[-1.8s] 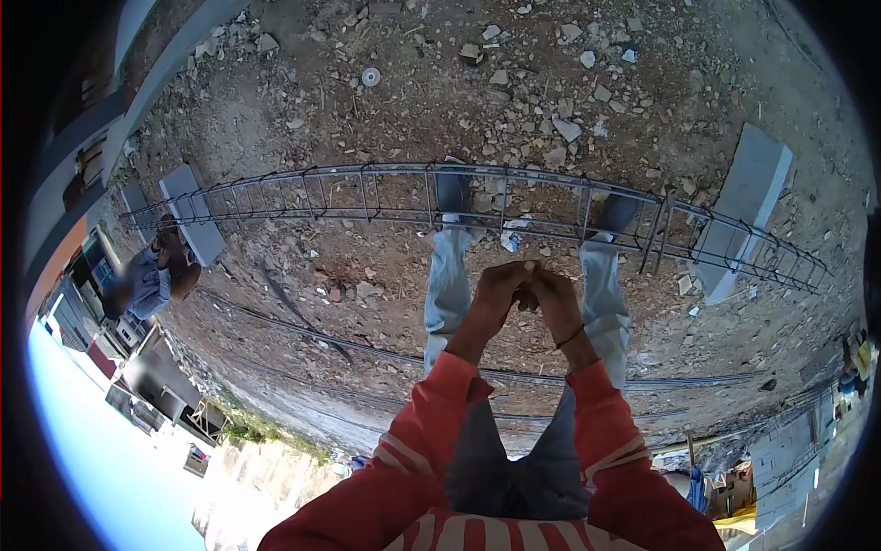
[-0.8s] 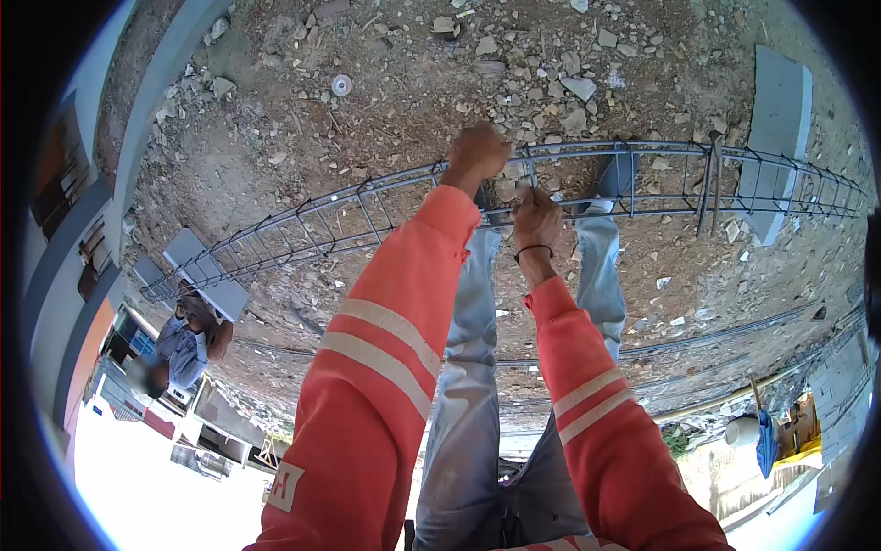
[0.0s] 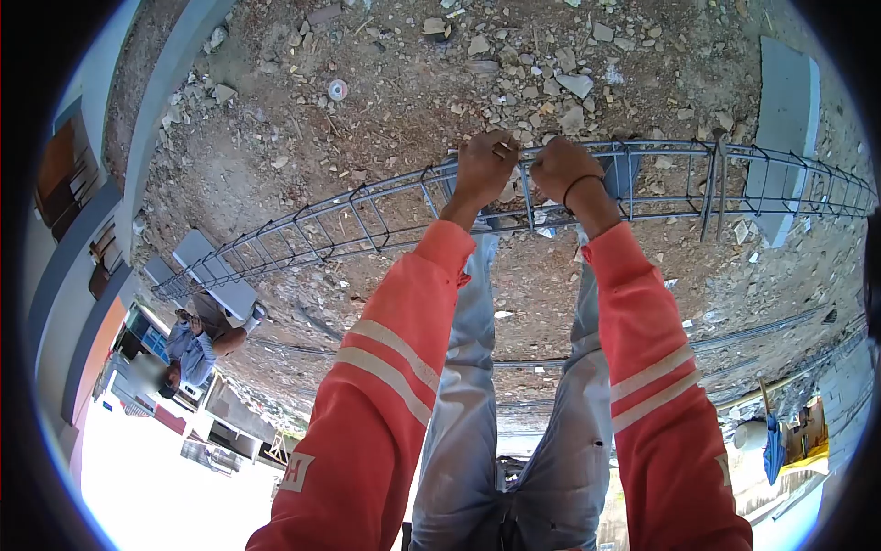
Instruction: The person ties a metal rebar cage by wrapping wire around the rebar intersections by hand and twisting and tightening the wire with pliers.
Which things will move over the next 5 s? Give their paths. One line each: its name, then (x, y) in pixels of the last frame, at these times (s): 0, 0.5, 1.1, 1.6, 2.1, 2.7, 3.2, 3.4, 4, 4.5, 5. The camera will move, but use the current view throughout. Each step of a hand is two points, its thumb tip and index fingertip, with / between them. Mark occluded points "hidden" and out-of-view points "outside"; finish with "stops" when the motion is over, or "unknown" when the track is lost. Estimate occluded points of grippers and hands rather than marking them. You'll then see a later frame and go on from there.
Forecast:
left hand: (519, 152)/(512, 147) (521, 148)/(514, 147) (524, 153)/(509, 155) (525, 156)/(514, 156) (512, 163)/(516, 156) (509, 148)/(510, 147) (513, 146)/(500, 147) (511, 155)/(498, 150) (513, 156)/(513, 165) (504, 152)/(500, 157) (511, 155)/(513, 151)
right hand: (539, 167)/(544, 169) (541, 152)/(562, 142) (564, 124)/(575, 118) (534, 195)/(532, 173) (540, 186)/(547, 188) (536, 189)/(543, 193) (552, 181)/(555, 179) (552, 175)/(549, 174) (556, 180)/(551, 176) (548, 186)/(544, 182) (548, 199)/(545, 194)

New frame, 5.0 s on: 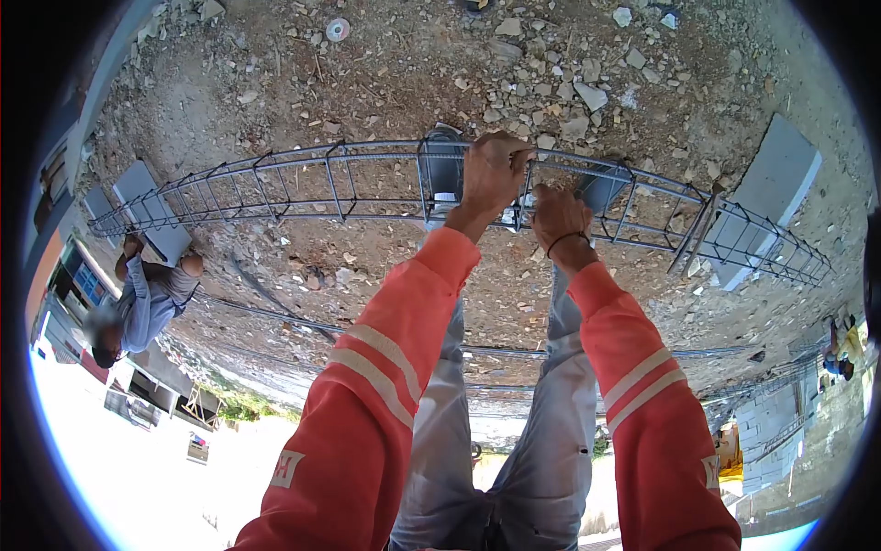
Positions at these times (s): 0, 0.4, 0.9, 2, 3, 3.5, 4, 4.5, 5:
long metal pliers: (695, 231) (695, 231) hidden (696, 222) (609, 162) (563, 131) (556, 134) (535, 175) (554, 130)
left hand: (526, 152)/(528, 148) (527, 165)/(528, 147) (530, 155)/(506, 119) (529, 161)/(536, 168) (526, 166)/(530, 176) (530, 167)/(531, 178) (526, 167)/(530, 178) (526, 172)/(526, 167) (524, 171)/(529, 169)
right hand: (545, 204)/(541, 198) (556, 161)/(561, 161) (554, 138)/(559, 133) (693, 214)/(724, 217) (670, 170)/(631, 129) (617, 114)/(573, 112) (611, 109)/(570, 108) (596, 197)/(600, 174) (609, 115)/(570, 93)

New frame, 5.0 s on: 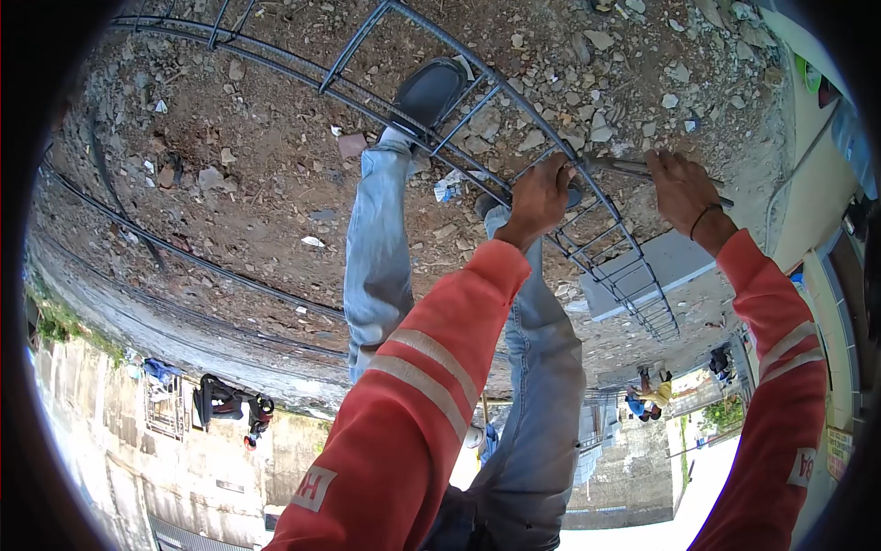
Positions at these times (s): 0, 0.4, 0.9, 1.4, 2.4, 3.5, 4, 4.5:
long metal pliers: (651, 171) (646, 202) (617, 239) (640, 220) (640, 212) (657, 188) (646, 193) (648, 208)
right hand: (669, 181)/(650, 143) (639, 225)/(644, 211) (608, 239)/(606, 244) (655, 248)/(656, 220) (657, 240)/(656, 216) (683, 205)/(674, 182) (671, 212)/(677, 197) (665, 252)/(668, 212)

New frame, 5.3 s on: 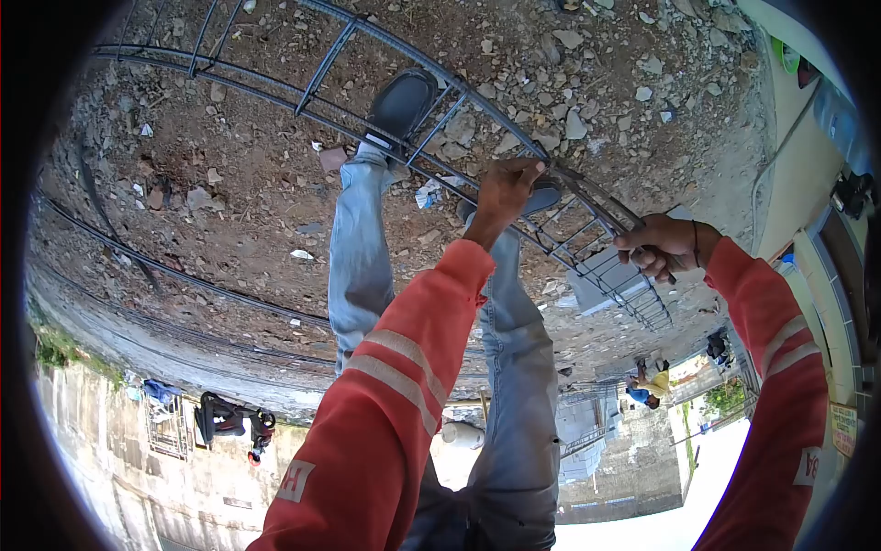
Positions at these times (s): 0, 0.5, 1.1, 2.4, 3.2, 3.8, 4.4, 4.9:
long metal pliers: (614, 216) (626, 208) (555, 278) (593, 256) stops
thin piece of tie wire: hidden hidden hidden (345, 275) (346, 304) (376, 239) (393, 172) (406, 162)
left hand: (545, 165)/(544, 171) (536, 190)/(531, 184) (515, 240)/(508, 239) (377, 239)/(378, 238) (376, 284)/(375, 289) (429, 175)/(413, 148) (416, 161)/(411, 140) (424, 153)/(421, 145)
right hand: (621, 244)/(632, 259) (633, 239)/(638, 238) (548, 319)/(548, 313) (327, 299)/(330, 302) (335, 312)/(333, 298) (378, 250)/(378, 240) (393, 188)/(396, 175) (401, 180)/(405, 166)

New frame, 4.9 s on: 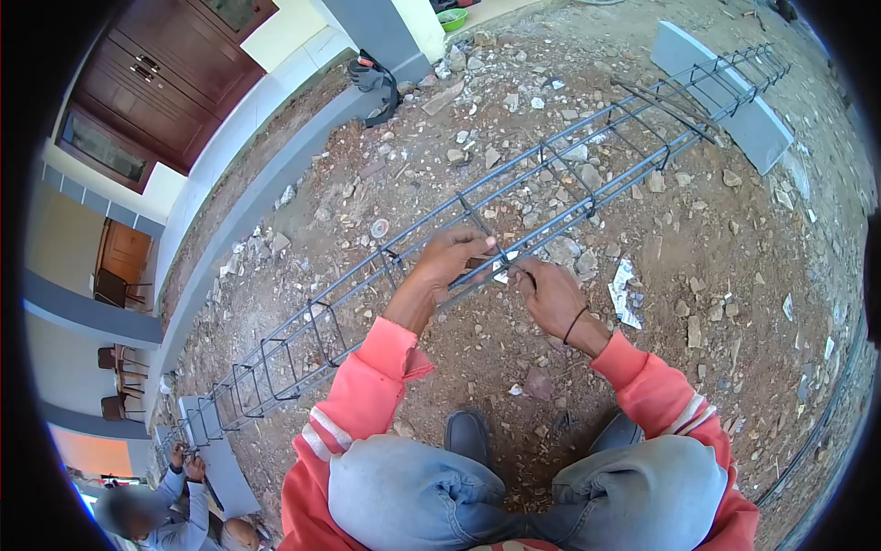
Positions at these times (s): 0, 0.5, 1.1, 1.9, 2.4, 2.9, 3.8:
left hand: (492, 240)/(493, 246) (490, 244)/(491, 250) (500, 253)/(497, 250) stops
right hand: (524, 278)/(518, 273) (533, 278)/(525, 269) (538, 265)/(542, 269) (499, 170)/(525, 178) (534, 248)/(514, 224) (519, 265)/(520, 255) (531, 270)/(534, 264)

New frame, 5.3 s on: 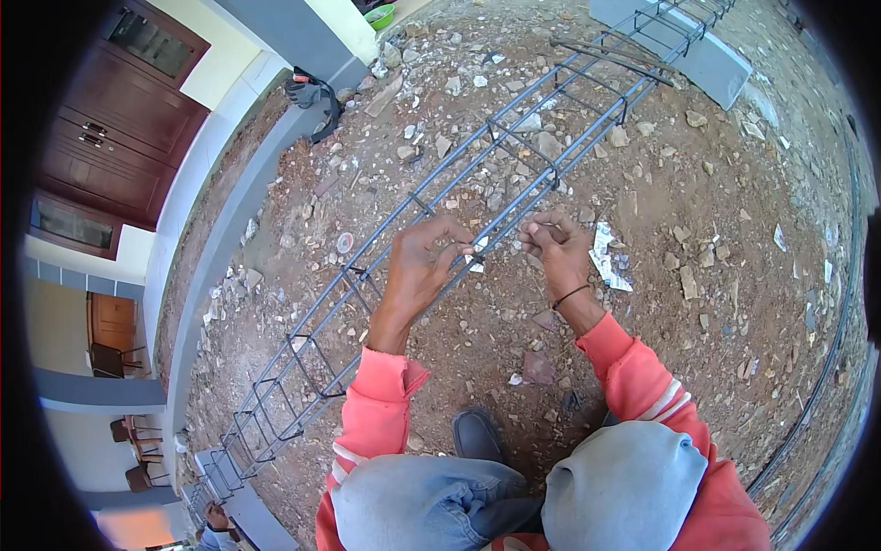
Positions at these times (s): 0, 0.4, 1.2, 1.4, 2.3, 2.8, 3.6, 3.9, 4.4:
thin piece of tie wire: (493, 247) (490, 241) (487, 243) (489, 242) (475, 255) (474, 256) (478, 259) (482, 275) (483, 280)
left hand: (467, 248)/(465, 244) (467, 247)/(464, 241) (468, 248)/(465, 244) (467, 246)/(465, 239) (462, 246)/(465, 242) (460, 247)/(465, 243) (466, 268)/(466, 256) (464, 268)/(468, 254) (480, 251)/(455, 233)
right hand: (537, 224)/(536, 221) (520, 223)/(516, 224) (508, 222)/(513, 211) (500, 214)/(498, 223) (514, 273)/(513, 249) (516, 309)/(527, 296) (495, 304)/(493, 261) (489, 321)/(494, 294) (490, 312)/(500, 306)

